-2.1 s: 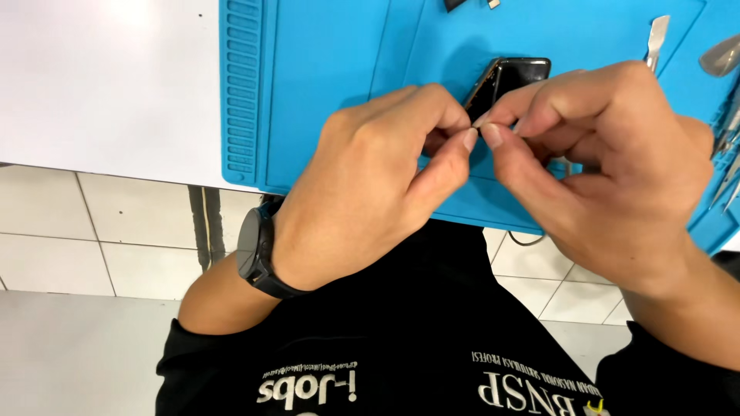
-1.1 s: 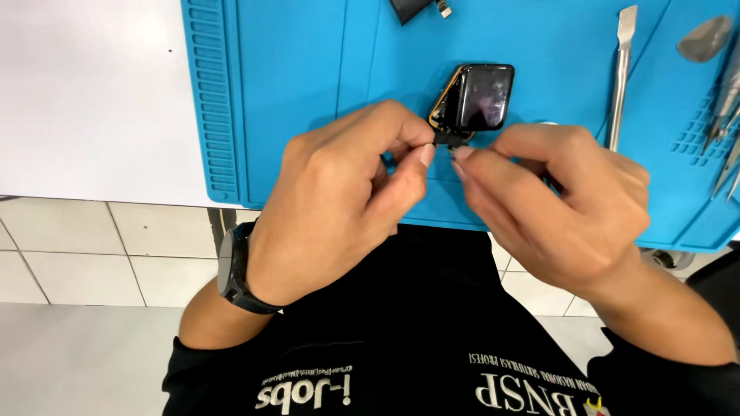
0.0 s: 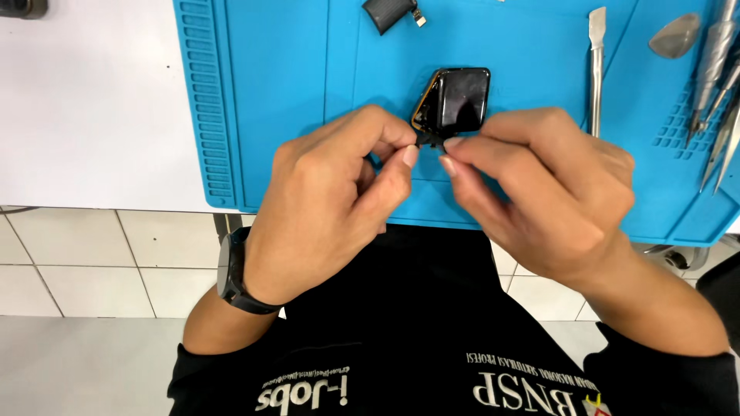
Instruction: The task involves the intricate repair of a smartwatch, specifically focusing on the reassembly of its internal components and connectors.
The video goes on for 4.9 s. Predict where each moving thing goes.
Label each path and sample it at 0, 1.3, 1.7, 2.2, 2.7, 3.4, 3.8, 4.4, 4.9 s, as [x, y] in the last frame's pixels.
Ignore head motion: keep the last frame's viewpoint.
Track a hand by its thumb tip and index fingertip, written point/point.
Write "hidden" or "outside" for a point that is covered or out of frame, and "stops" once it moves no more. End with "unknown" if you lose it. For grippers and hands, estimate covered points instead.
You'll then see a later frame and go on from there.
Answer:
opened gold smartwatch with black screen: [452, 104] [465, 94] [468, 88] [467, 95] [469, 93] [465, 96] stops
left hand: [408, 150]/[407, 161] [436, 109]/[437, 114] [439, 115]/[451, 109] [447, 108]/[438, 122] [442, 118]/[442, 132] [440, 112]/[433, 130] stops
right hand: [450, 152]/[460, 145] [469, 111]/[473, 122] [474, 96]/[480, 112] [495, 118]/[500, 119] [482, 111]/[489, 131] [475, 114]/[480, 129] [474, 120]/[479, 127] [472, 126]/[482, 135] [469, 131]/[482, 139]

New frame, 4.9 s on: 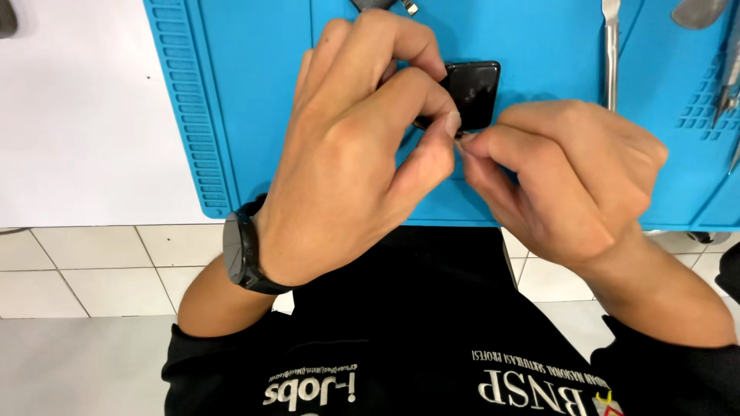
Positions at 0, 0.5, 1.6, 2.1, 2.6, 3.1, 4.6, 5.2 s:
opened gold smartwatch with black screen: [467, 95] [470, 98] [467, 95] [460, 97] [460, 97] [455, 111] [438, 109] [435, 106]
left hand: [440, 111]/[432, 132] [454, 110]/[441, 122] [449, 119]/[438, 125] [428, 119]/[451, 66] outside outside/[515, 314] [406, 133]/[411, 151] [352, 139]/[365, 116]
right hand: [470, 132]/[485, 139] [468, 134]/[485, 139] [477, 132]/[465, 145] [574, 105]/[596, 85] [467, 133]/[478, 63] [482, 142]/[451, 75] [459, 119]/[477, 77] [465, 89]/[465, 89]

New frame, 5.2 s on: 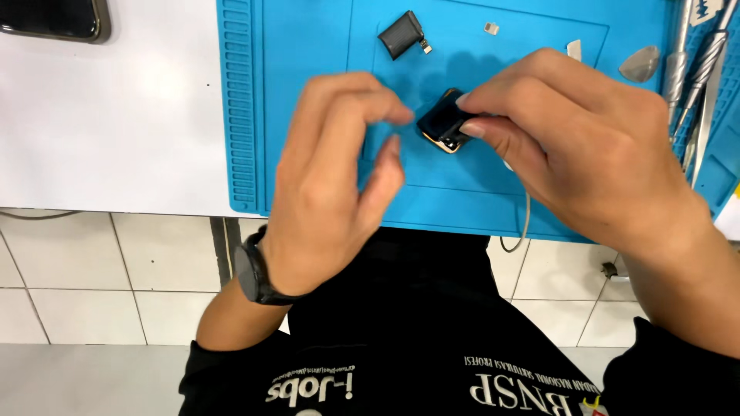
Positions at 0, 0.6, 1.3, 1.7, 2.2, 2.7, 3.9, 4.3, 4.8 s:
small black battery with flex connector: [400, 35] [474, 34] [623, 34] [589, 58] [565, 66] [579, 64] [565, 62] [558, 75] [563, 81]
left hand: [385, 136]/[400, 116] [373, 21]/[398, 10] [697, 5]/outside [624, 21]/outside [604, 15]/[580, 7] outside [607, 4]/outside [595, 35]/outside [597, 31]/outside
right hand: [469, 108]/[469, 108] [512, 120]/[511, 111] [633, 54]/[681, 17] [618, 63]/[637, 47] [593, 92]/[614, 44] [595, 74]/[611, 37] [615, 61]/[647, 24] [624, 60]/[634, 32] [628, 51]/[636, 37]

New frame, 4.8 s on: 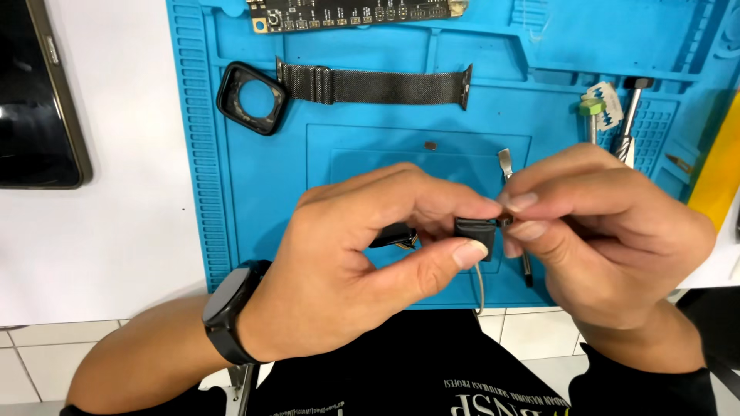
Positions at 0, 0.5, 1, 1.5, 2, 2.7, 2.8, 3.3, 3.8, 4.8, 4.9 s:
small black battery with flex connector: [474, 235] [474, 237] [476, 239] [476, 236] [477, 229] [471, 205] [469, 206] [472, 209] [479, 216] stops
left hand: [474, 248]/[487, 212] [475, 249]/[487, 217] [481, 254]/[493, 214] [482, 262]/[489, 208] [478, 256]/[467, 202] [463, 224]/[461, 179] [466, 227]/[464, 182] [469, 230]/[472, 187] [473, 235]/[476, 189] [456, 215]/[475, 214] [448, 222]/[477, 220]
right hand: [520, 218]/[526, 205] [514, 232]/[522, 217] [515, 228]/[521, 212] [517, 222]/[525, 213] [531, 210]/[538, 208] [515, 215]/[558, 189] [493, 217]/[555, 189] [499, 205]/[571, 207] [517, 212]/[599, 228] [492, 207]/[525, 194] [491, 212]/[520, 197]

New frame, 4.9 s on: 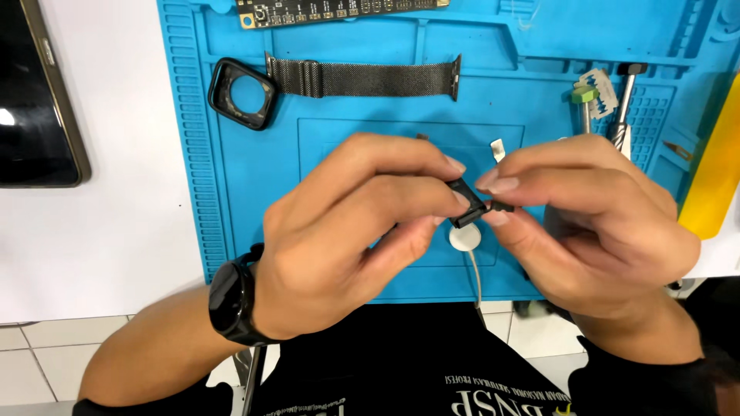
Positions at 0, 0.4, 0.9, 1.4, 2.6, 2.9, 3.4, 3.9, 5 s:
small black battery with flex connector: [465, 203] [462, 203] [469, 210] [465, 210] [450, 188] [449, 187] [449, 190] [451, 192] [455, 198]
left hand: [427, 204]/[458, 203] [423, 211]/[457, 203] [428, 214]/[464, 204] [454, 215]/[458, 193] [450, 201]/[442, 153] [450, 204]/[439, 182] [450, 205]/[436, 188] [453, 207]/[439, 190] [455, 217]/[446, 192]
right hand: [478, 198]/[507, 182] [474, 199]/[500, 197] [495, 201]/[504, 202] [498, 209]/[508, 199] [481, 189]/[491, 175] [479, 180]/[486, 176] [481, 183]/[489, 180] [479, 189]/[487, 185] [492, 182]/[490, 195]

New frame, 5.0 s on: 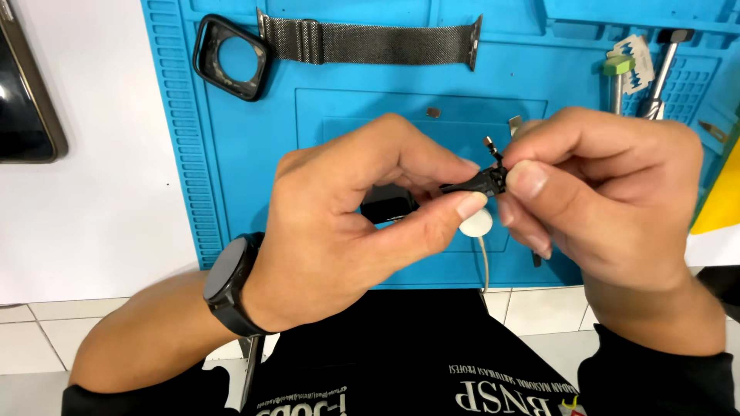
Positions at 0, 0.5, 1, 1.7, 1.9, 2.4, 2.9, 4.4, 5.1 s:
small black battery with flex connector: [473, 184] [473, 178] [476, 178] [482, 182] [478, 184] [473, 165] [472, 173] [481, 186] [480, 184]
left hand: [475, 207]/[464, 178] [472, 196]/[460, 170] [474, 200]/[461, 169] [483, 204]/[466, 164] [481, 201]/[466, 169] [477, 186]/[464, 139] [465, 180]/[478, 149] [463, 192]/[480, 158] [460, 191]/[478, 156]
right hand: [515, 166]/[510, 181] [531, 169]/[514, 160] [519, 163]/[522, 157] [528, 171]/[517, 174] [521, 171]/[518, 172] [527, 174]/[531, 153] [511, 180]/[512, 175] [515, 200]/[530, 191] [516, 201]/[543, 179]

